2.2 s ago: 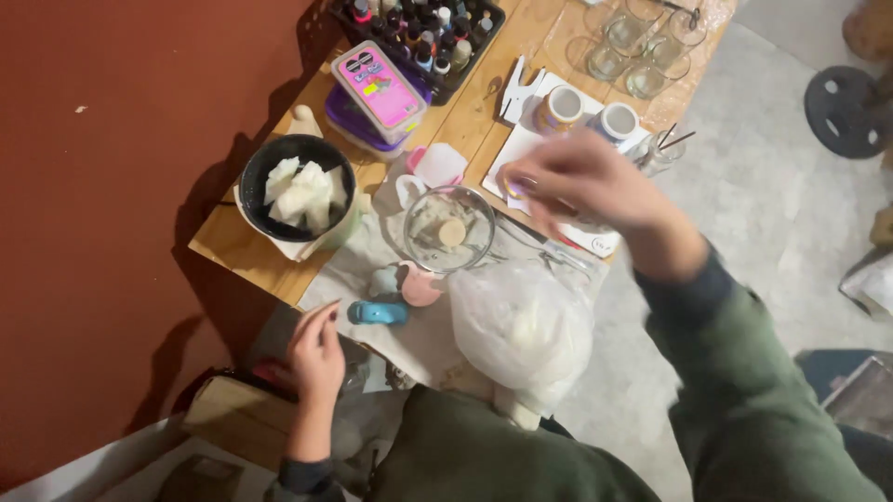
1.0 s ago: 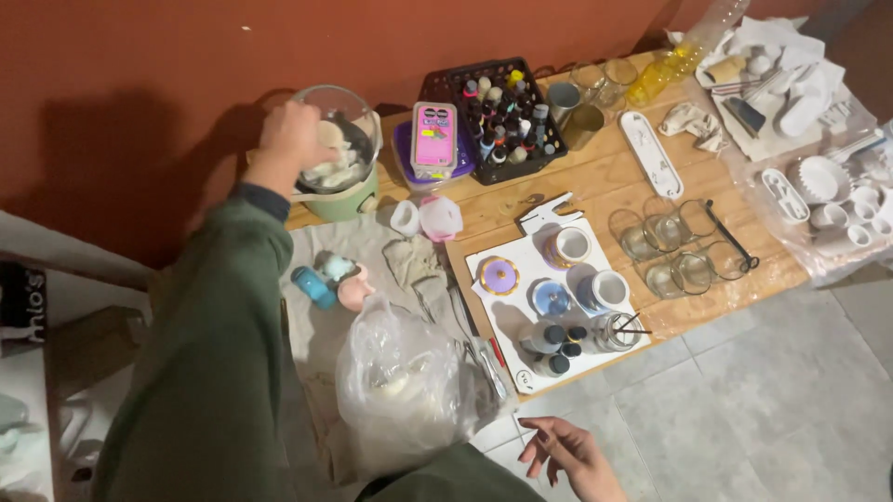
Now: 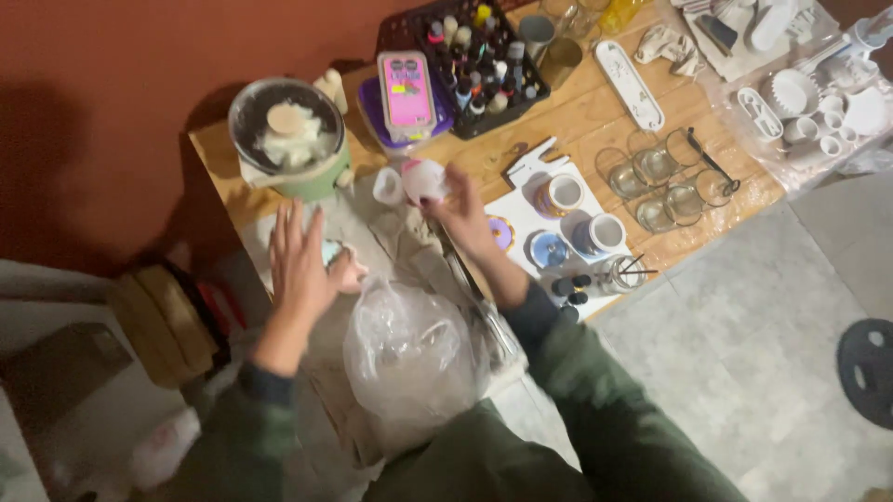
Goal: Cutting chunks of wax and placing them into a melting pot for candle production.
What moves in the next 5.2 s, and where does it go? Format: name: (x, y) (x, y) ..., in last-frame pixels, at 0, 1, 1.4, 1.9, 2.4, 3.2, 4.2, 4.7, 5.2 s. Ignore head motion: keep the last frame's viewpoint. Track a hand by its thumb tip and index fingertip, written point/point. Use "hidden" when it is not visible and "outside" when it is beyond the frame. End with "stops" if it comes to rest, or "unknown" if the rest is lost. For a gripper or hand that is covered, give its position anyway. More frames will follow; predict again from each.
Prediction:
pink and white silicone molds: (424, 181) (463, 272) outside outside outside outside outside hidden hidden
round white silicone mold: (389, 185) hidden hidden hidden hidden outside outside hidden hidden
right hand: (425, 209)/(444, 168) (491, 324)/(522, 263) outside outside outside outside outside outside outside

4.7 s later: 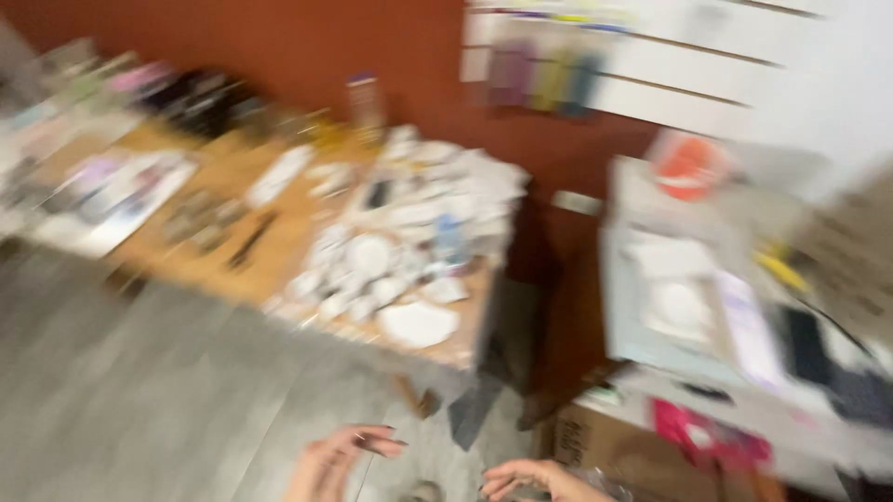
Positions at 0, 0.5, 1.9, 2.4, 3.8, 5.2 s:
pink elephant candle: (113, 285) (113, 285) (113, 285) (113, 285) (37, 297) outside
blue car-shaped candle: (107, 275) (107, 275) (107, 275) (107, 275) (44, 256) outside
small mint green candle: (107, 261) (107, 261) (107, 261) (107, 261) (107, 261) outside
left hand: (360, 441)/(386, 435) outside outside outside outside outside
right hand: outside/(489, 481) outside outside outside outside outside

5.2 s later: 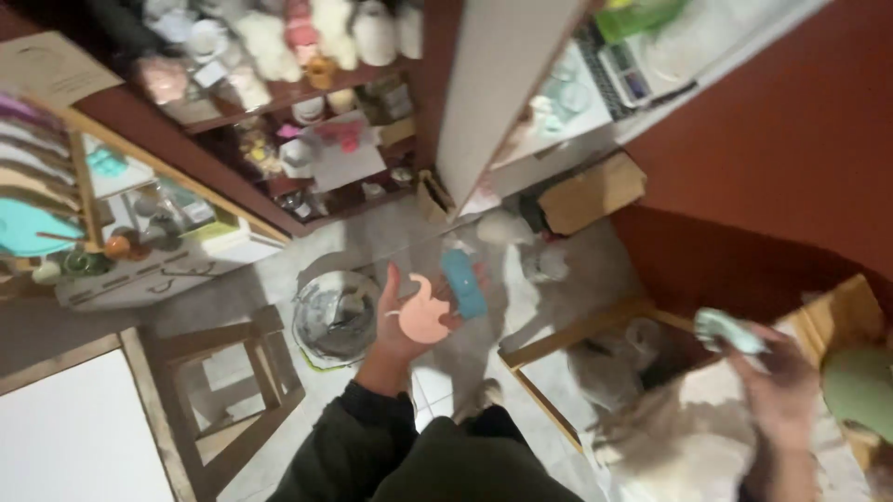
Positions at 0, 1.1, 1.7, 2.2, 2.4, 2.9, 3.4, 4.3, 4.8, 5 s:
pink elephant candle: (423, 317) (339, 54) (351, 22) (328, 35) (330, 28) (353, 14) (379, 22) (383, 37) (375, 22) (364, 3)
blue car-shaped candle: (463, 283) outside outside outside outside outside stops
small mint green candle: (728, 332) outside outside outside outside outside outside hidden hidden hidden
white hexagonal pot: (296, 156) (296, 156) (296, 156) (296, 156) (296, 156) (296, 156) outside hidden hidden hidden
left hand: (387, 259)/(461, 259) (301, 38)/(320, 27) (315, 4)/(334, 9) (281, 16)/outside (284, 10)/outside outside (327, 11)/outside outside outside outside
right hand: (730, 345)/(747, 330) outside (399, 40)/(392, 43) (376, 17)/(378, 24) (373, 10)/(377, 25) (351, 32)/outside (375, 40)/(386, 15) (377, 55)/(389, 33) (368, 41)/(379, 14) (357, 25)/outside

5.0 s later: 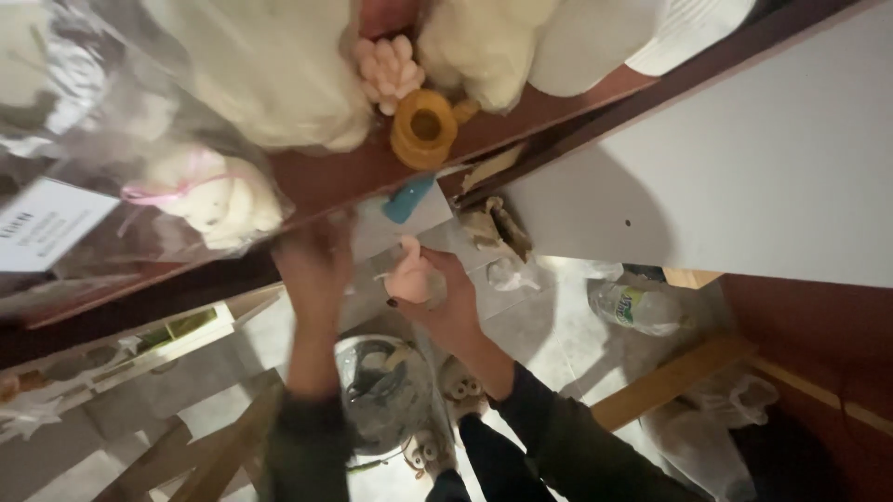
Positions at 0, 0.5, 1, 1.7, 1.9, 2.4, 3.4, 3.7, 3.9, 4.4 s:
pink elephant candle: (409, 275) (331, 201) hidden hidden hidden hidden hidden hidden hidden hidden
left hand: (348, 217)/(337, 226) (314, 207)/(313, 201) (327, 151)/(325, 146) outside outside outside outside unknown
right hand: (397, 300)/(420, 251) (380, 287)/(399, 231) (398, 338)/(405, 295) outside outside outside outside outside outside outside

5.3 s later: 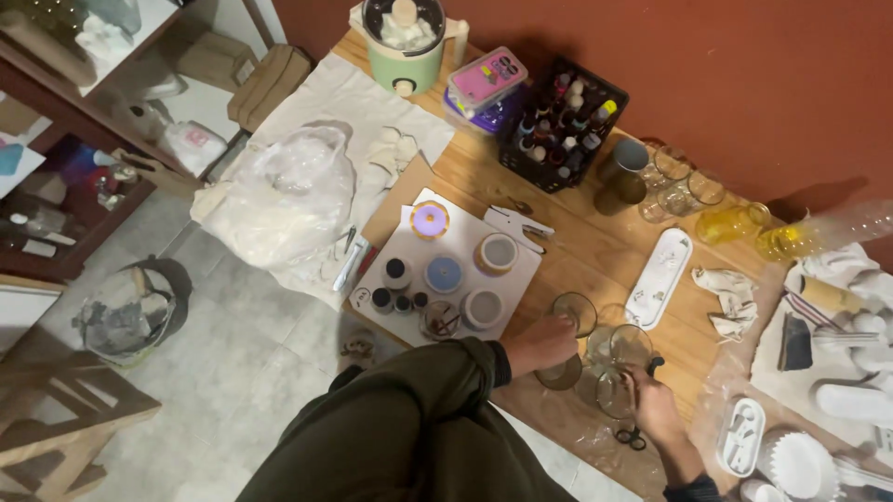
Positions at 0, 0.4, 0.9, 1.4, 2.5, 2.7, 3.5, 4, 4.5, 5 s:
pair of clear drinking glasses: (565, 342) (607, 348) (526, 257) (50, 184) (132, 97) (144, 109) (142, 106) (142, 109) (132, 99) (124, 86)
pair of clear drinking glasses: (622, 370) (652, 368) (786, 314) hidden (209, 34) (200, 26) hidden hidden hidden hidden
left hand: (565, 352)/(560, 348) (599, 359)/(594, 357) (474, 265)/(476, 246) outside (88, 75)/(89, 69) (108, 92)/(103, 82) (108, 90)/(106, 79) (108, 92)/(108, 85) (99, 80)/(99, 72) (90, 62)/(92, 55)
right hand: (626, 376)/(623, 364) (668, 379)/(667, 366) (806, 360)/(804, 339) unknown

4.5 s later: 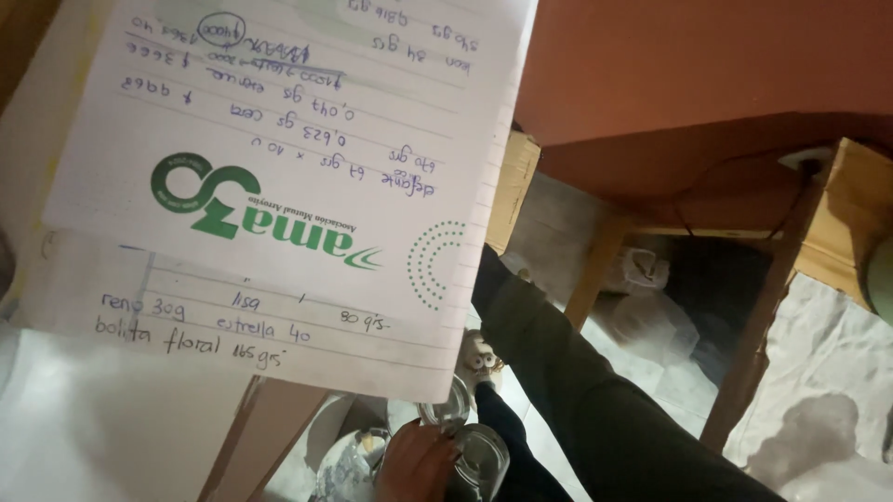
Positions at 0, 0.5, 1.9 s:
left hand: (454, 458)/(451, 446) (454, 453)/(453, 441) (431, 438)/(432, 425)
right hand: (436, 291)/(429, 264) (422, 308)/(400, 272) (434, 293)/(405, 254)

